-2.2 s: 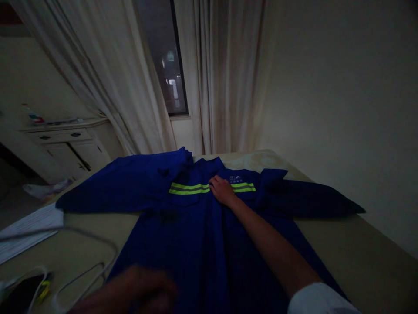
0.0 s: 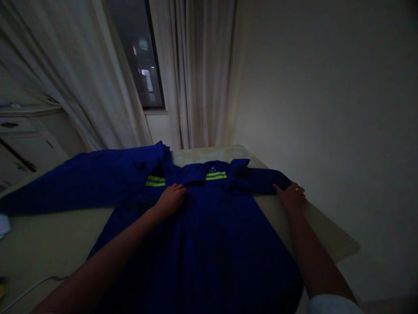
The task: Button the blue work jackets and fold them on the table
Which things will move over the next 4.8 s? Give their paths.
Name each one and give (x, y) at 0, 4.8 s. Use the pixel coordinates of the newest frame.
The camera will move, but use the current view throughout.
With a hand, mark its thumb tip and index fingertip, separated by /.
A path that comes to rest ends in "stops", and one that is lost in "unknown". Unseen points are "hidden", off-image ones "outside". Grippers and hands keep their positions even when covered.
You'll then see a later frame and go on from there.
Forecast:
dark blue work jacket: (195, 218) (180, 239)
right hand: (275, 184)/(292, 183) (282, 270)/(287, 241)

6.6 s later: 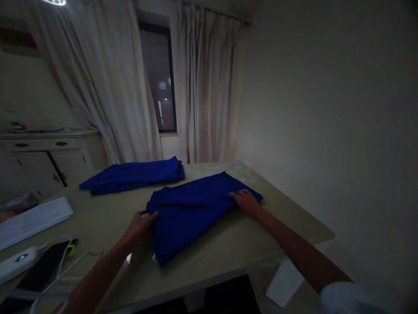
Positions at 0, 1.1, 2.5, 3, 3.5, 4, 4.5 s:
dark blue work jacket: (195, 208) (252, 177) stops
bright blue work jacket: (134, 172) (134, 172) hidden (186, 174) (187, 194) (197, 232) (199, 220)
left hand: (160, 209)/(150, 210) (173, 191)/(174, 184) unknown
right hand: (239, 199)/(229, 192) (240, 191)/(237, 182) unknown

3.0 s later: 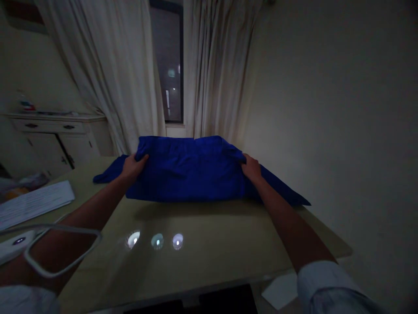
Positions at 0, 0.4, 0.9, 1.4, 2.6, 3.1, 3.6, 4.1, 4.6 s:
bright blue work jacket: (191, 169) (190, 191) (198, 231) (201, 219) (200, 228) (196, 223) (195, 226) (196, 224) (193, 226)
right hand: (239, 162)/(242, 153) (269, 218)/(265, 198) (229, 188)/(232, 179) (230, 176)/(229, 178) (240, 152)/(240, 151) (279, 179)/(287, 173) (201, 173)/(208, 167) (192, 181)/(194, 174) (202, 210)/(195, 206)

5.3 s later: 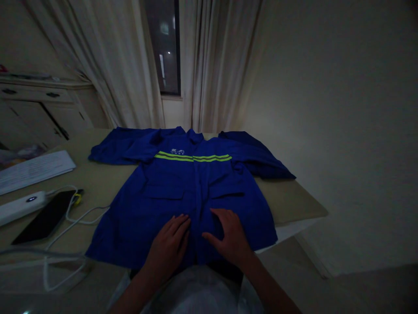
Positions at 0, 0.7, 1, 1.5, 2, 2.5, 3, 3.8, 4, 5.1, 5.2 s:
bright blue work jacket: (195, 192) (194, 189) (193, 188) (196, 183) stops
left hand: (188, 233)/(193, 220) (184, 227)/(199, 216) (188, 213)/(194, 201) (197, 175)/(199, 174) (199, 178)/(200, 177) (199, 178)/(201, 179) (200, 177)/(201, 175) (198, 183)/(200, 183) (198, 182)/(200, 183) (201, 178)/(198, 181) (200, 176)/(198, 182)
right hand: (204, 233)/(209, 211) (196, 215)/(188, 206) (196, 214)/(192, 202) (202, 176)/(201, 175) (203, 179)/(202, 179) (202, 181)/(203, 183) (205, 177)/(208, 180) (202, 183)/(203, 184) (202, 182)/(203, 184) (203, 180)/(207, 182) (202, 180)/(206, 182)

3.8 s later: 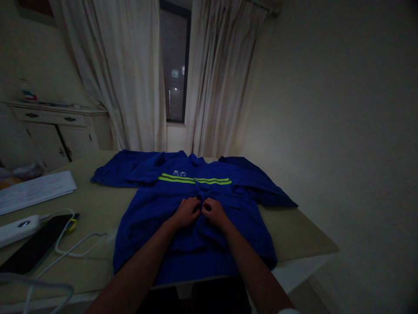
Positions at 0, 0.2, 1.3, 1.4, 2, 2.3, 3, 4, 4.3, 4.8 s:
left hand: (199, 210)/(200, 210) (199, 209)/(201, 210) (202, 204)/(199, 208) (201, 202)/(199, 209) (199, 208)/(200, 210) (197, 208)/(202, 209) (200, 202)/(199, 209) (201, 198)/(197, 206) (202, 201)/(195, 208) (204, 208)/(201, 208)
right hand: (202, 209)/(204, 211) (203, 208)/(204, 211) (204, 207)/(208, 209) (203, 206)/(207, 208) (202, 208)/(203, 210) (203, 207)/(203, 209) (202, 207)/(204, 209) (202, 206)/(203, 207) (201, 206)/(204, 208) (209, 200)/(213, 204)

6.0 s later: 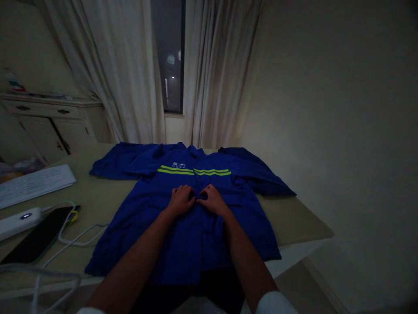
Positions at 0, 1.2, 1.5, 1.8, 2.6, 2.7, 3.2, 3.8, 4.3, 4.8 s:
right hand: (198, 199)/(199, 195) (201, 196)/(202, 197) (200, 198)/(201, 198) (201, 196)/(202, 196) (202, 194)/(202, 195) (201, 194)/(201, 195) (201, 194)/(202, 194) (199, 197)/(197, 197) (199, 195)/(197, 197) (207, 190)/(204, 193)

